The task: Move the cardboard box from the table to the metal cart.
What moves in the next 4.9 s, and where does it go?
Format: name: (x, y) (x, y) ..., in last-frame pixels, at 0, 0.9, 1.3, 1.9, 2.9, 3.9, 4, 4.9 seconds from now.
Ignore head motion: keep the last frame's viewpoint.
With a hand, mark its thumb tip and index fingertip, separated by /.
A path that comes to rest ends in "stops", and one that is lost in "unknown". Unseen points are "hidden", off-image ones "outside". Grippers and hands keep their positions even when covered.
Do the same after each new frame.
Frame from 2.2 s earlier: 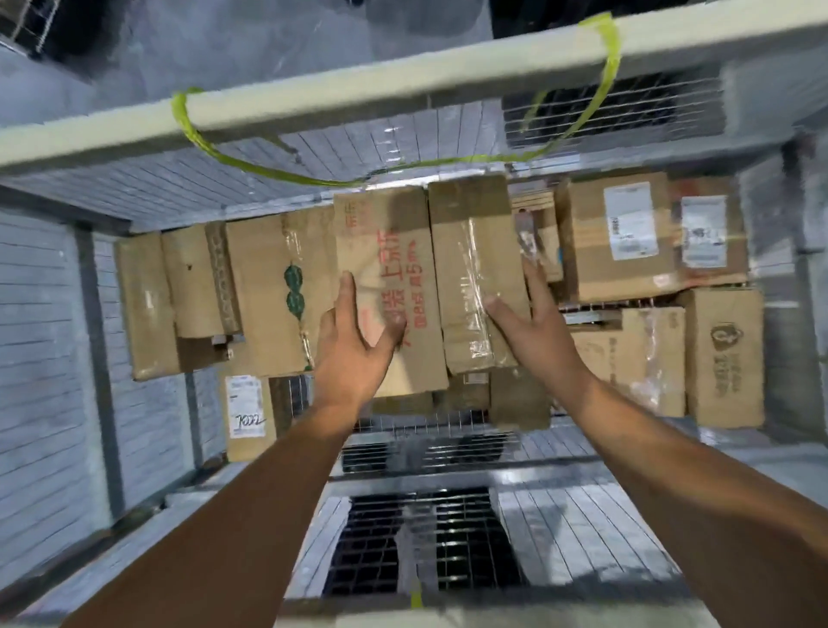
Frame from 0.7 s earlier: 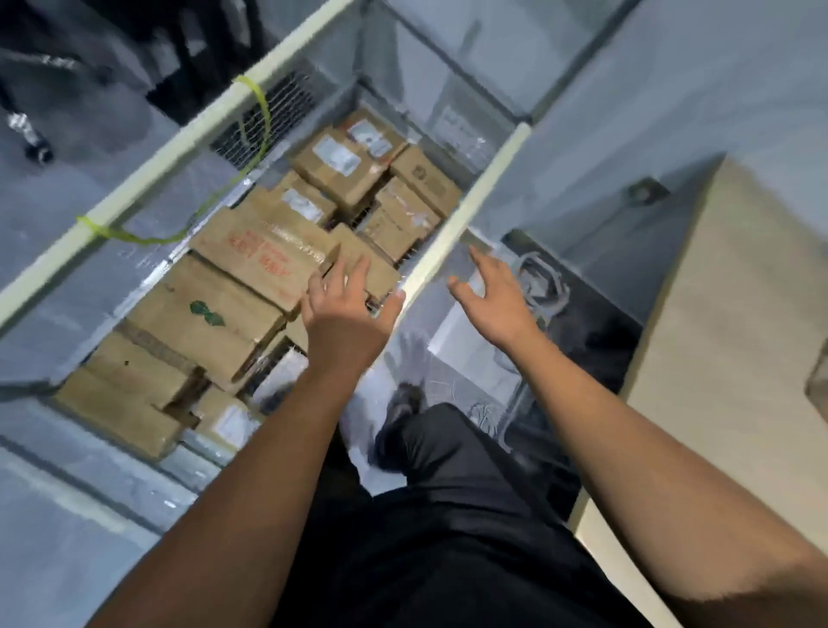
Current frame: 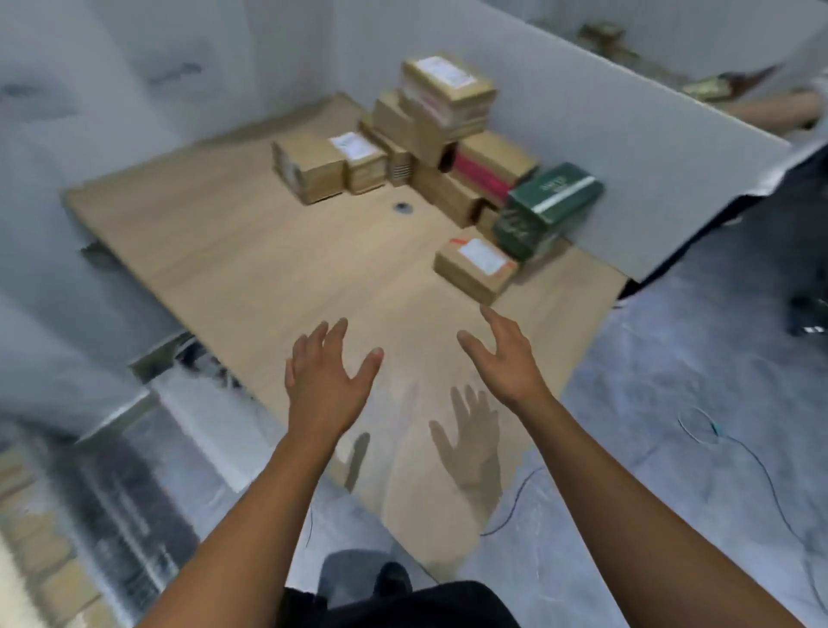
green ONCUR box: (549, 207) (549, 207) (555, 202) (546, 234) outside outside outside outside
left hand: (374, 346)/(341, 318) (507, 223)/(485, 207) (521, 185)/(496, 180) (527, 239)/(518, 254) outside outside outside outside
right hand: (462, 330)/(482, 305) (567, 246)/(578, 249) (563, 206)/(571, 213) (557, 245)/(568, 236) outside/(27, 584) outside outside outside

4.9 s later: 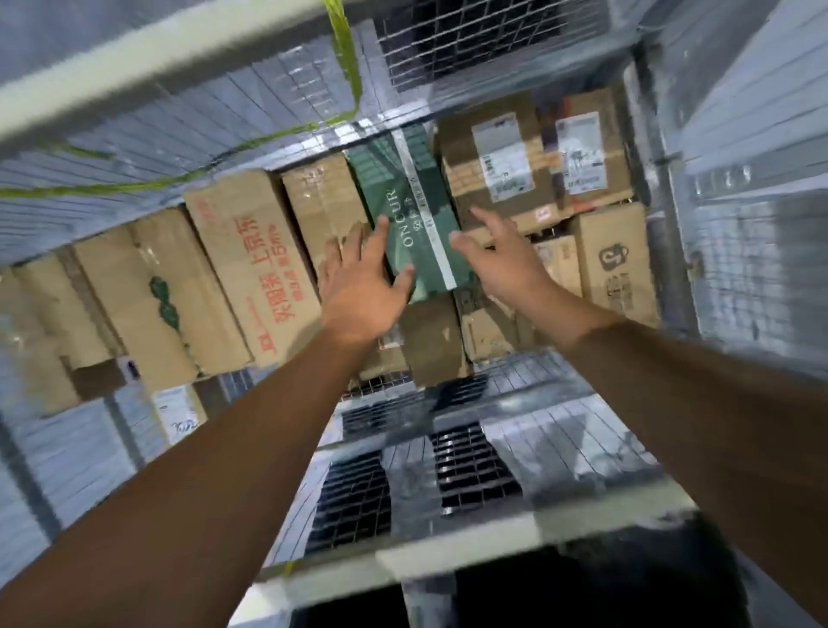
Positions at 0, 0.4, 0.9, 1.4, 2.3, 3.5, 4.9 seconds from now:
small plain cardboard box: outside outside outside outside outside outside (503, 281)
left hand: (411, 257)/(379, 211) (602, 477)/(563, 322) unknown
right hand: (449, 229)/(470, 201) (798, 528)/(802, 432) unknown

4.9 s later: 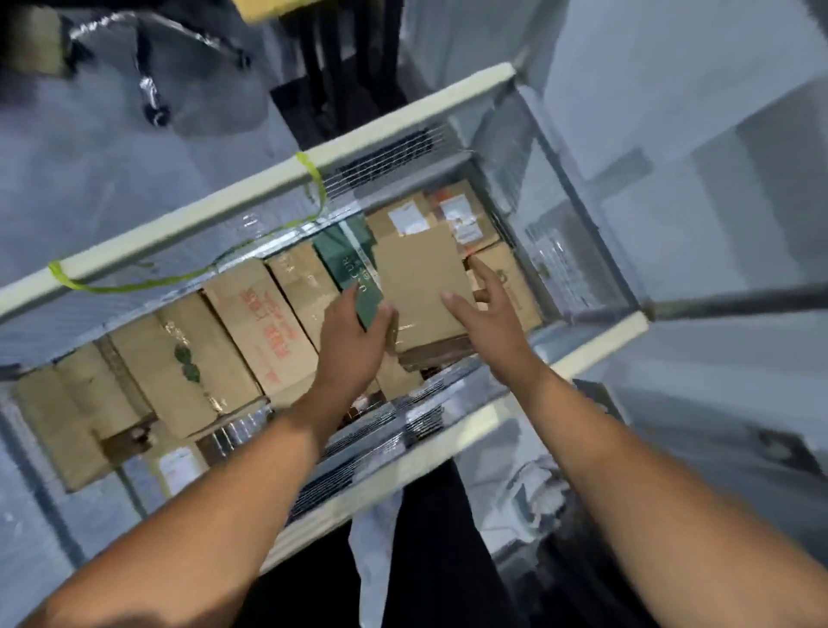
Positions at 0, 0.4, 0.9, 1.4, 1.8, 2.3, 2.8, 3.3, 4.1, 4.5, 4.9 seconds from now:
small plain cardboard box: (424, 290) (404, 242) (399, 235) stops
small box with handwritten white label: hidden hidden hidden hidden outside outside outside outside (569, 262) (473, 191) (453, 203)
left hand: (386, 298)/(359, 280) (391, 263)/(367, 244) (395, 259)/(363, 240) (458, 354)/(437, 300) outside/(597, 565) outside outside outside (513, 277)/(492, 271) (466, 225)/(454, 204) (451, 225)/(438, 220)
right hand: (442, 290)/(467, 256) (419, 239)/(428, 220) (410, 227)/(423, 207) (543, 388)/(573, 363) outside outside outside outside (567, 267)/(578, 244) (479, 202)/(491, 180) (468, 212)/(478, 205)

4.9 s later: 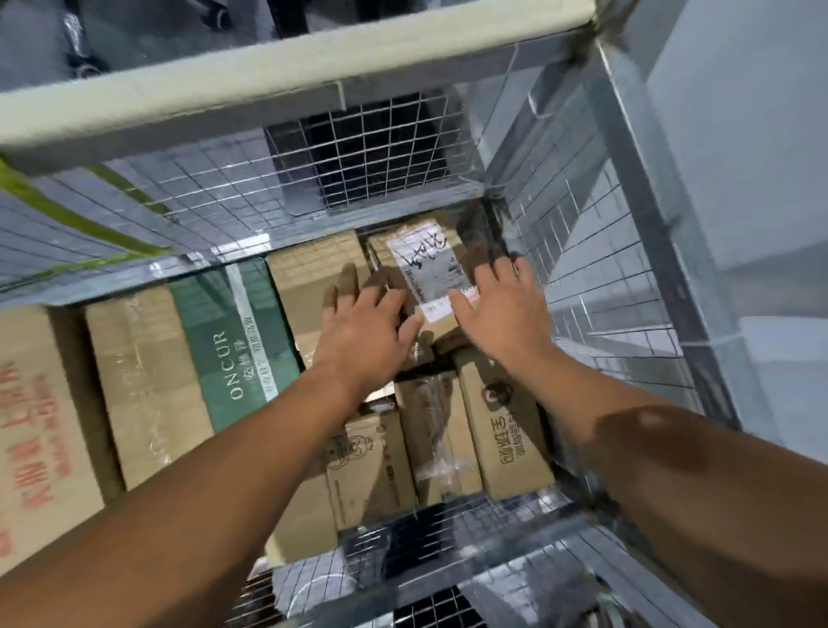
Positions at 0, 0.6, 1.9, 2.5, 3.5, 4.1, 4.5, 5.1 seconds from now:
small box with handwritten white label: (427, 272) (441, 293) stops
left hand: (417, 311)/(402, 293) outside/(333, 546) unknown
right hand: (457, 288)/(481, 277) outside/(657, 586) unknown

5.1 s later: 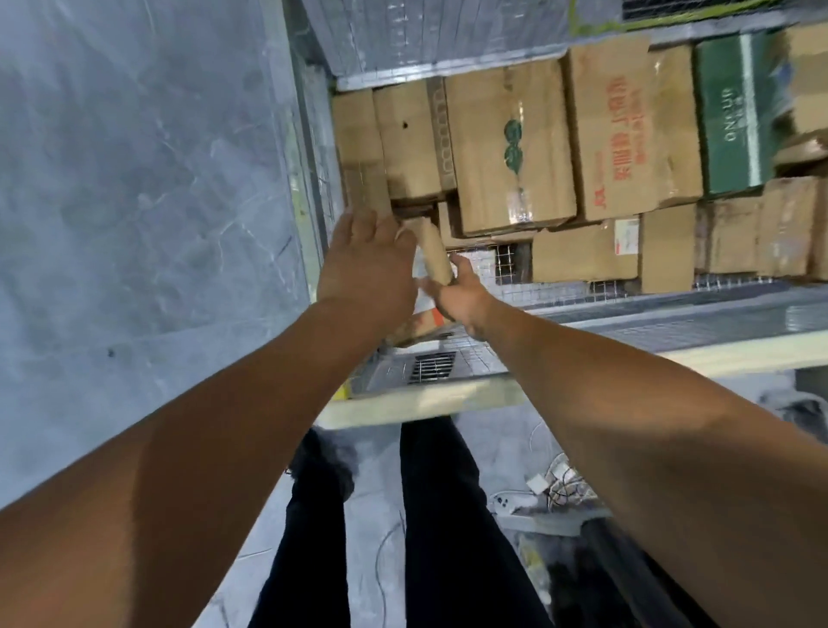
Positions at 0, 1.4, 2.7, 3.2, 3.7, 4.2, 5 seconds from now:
small labeled box with orange tape: (420, 278) (404, 271) stops
left hand: (414, 275)/(406, 225) outside/(616, 510) outside outside outside outside outside
right hand: (420, 280)/(447, 255) outside outside outside outside outside outside

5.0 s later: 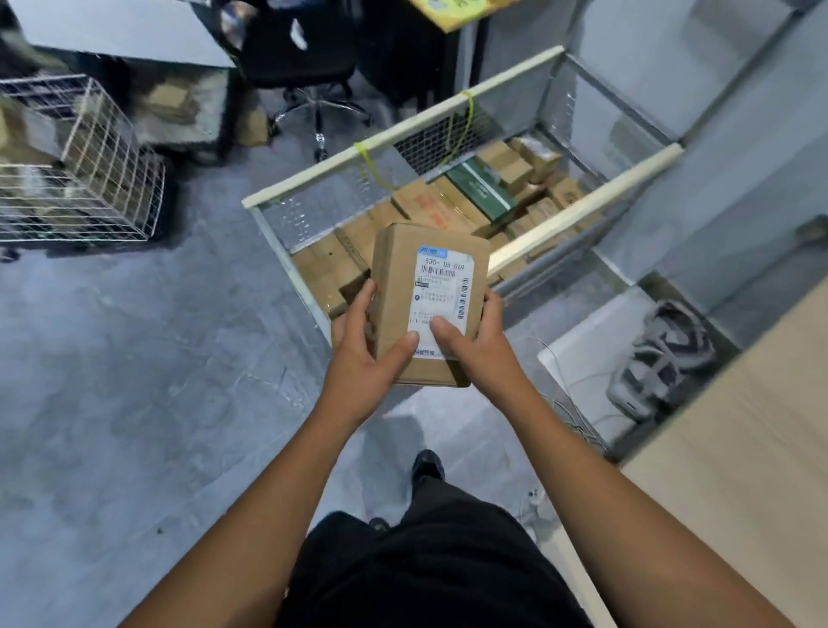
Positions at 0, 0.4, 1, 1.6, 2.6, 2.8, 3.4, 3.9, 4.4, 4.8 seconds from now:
cardboard box with blue-marked shipping label: (431, 303) (389, 213) (418, 269) (410, 298) (407, 291) (407, 291) hidden hidden hidden hidden
left hand: (414, 332)/(370, 277) (389, 248)/(366, 202) (416, 293)/(413, 268) (411, 318)/(403, 294) (488, 225)/(480, 201) (596, 241)/(596, 207) outside outside outside outside
right hand: (431, 320)/(467, 286) (419, 222)/(448, 185) (424, 230)/(427, 215) (419, 243)/(420, 221) (536, 242)/(570, 229) (651, 279)/(700, 279) outside outside outside outside

